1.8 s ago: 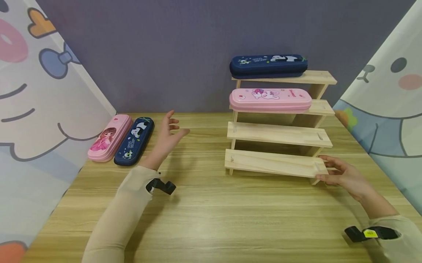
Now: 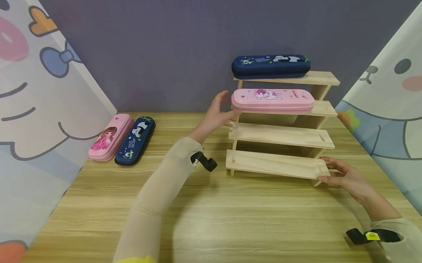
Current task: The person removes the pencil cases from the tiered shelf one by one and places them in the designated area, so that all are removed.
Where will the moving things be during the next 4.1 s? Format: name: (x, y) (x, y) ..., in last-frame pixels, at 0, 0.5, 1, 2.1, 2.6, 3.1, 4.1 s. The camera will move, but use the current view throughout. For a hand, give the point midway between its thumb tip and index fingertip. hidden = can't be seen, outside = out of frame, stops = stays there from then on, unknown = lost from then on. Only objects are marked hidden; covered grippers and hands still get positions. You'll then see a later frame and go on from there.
pink bunny pencil case: (273, 99) (273, 99) (273, 99) (267, 104) (257, 105) (247, 107) (220, 110)
left hand: (234, 98) (242, 93) (246, 91) (241, 104) (232, 112) (222, 118) (197, 126)

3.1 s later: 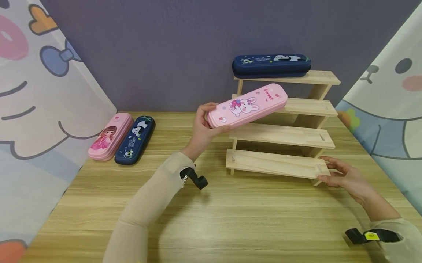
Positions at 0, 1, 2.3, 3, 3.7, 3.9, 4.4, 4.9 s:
pink bunny pencil case: (247, 107) (220, 109) (188, 113) (172, 119) (161, 128) (159, 130) (157, 136) (156, 139)
left hand: (222, 117) (197, 126) (168, 131) (157, 135) (147, 140) (146, 141) (144, 145) (144, 149)

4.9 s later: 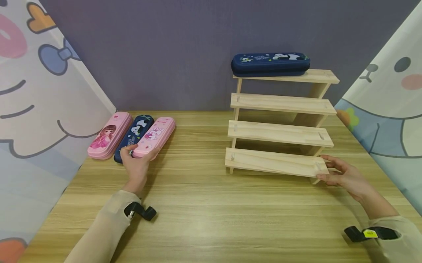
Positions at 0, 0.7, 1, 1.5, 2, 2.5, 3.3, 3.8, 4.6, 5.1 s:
left hand: (143, 148) (145, 151) (145, 149) (149, 153) (148, 151) (144, 148) (134, 139) (140, 123) (168, 104) (180, 97)

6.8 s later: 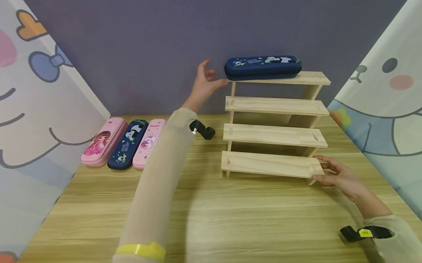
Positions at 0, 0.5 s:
left hand: (218, 66) (229, 56)

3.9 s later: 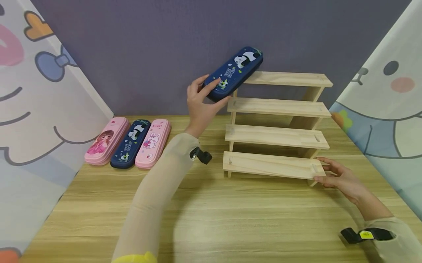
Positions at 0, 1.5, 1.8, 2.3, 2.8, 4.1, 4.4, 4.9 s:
navy panda pencil case: hidden (201, 90) (196, 94) (185, 102) (176, 111) (173, 131) (174, 135) (176, 136)

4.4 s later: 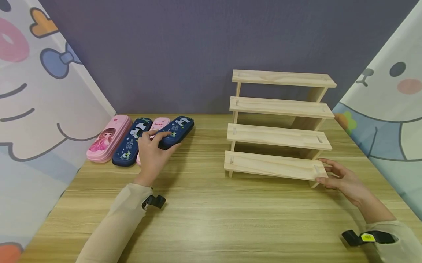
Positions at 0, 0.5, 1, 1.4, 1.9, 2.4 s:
navy panda pencil case: (175, 133) (176, 135) (179, 136) (181, 138) stops
left hand: (172, 140) (171, 144) (173, 149) (175, 152) stops

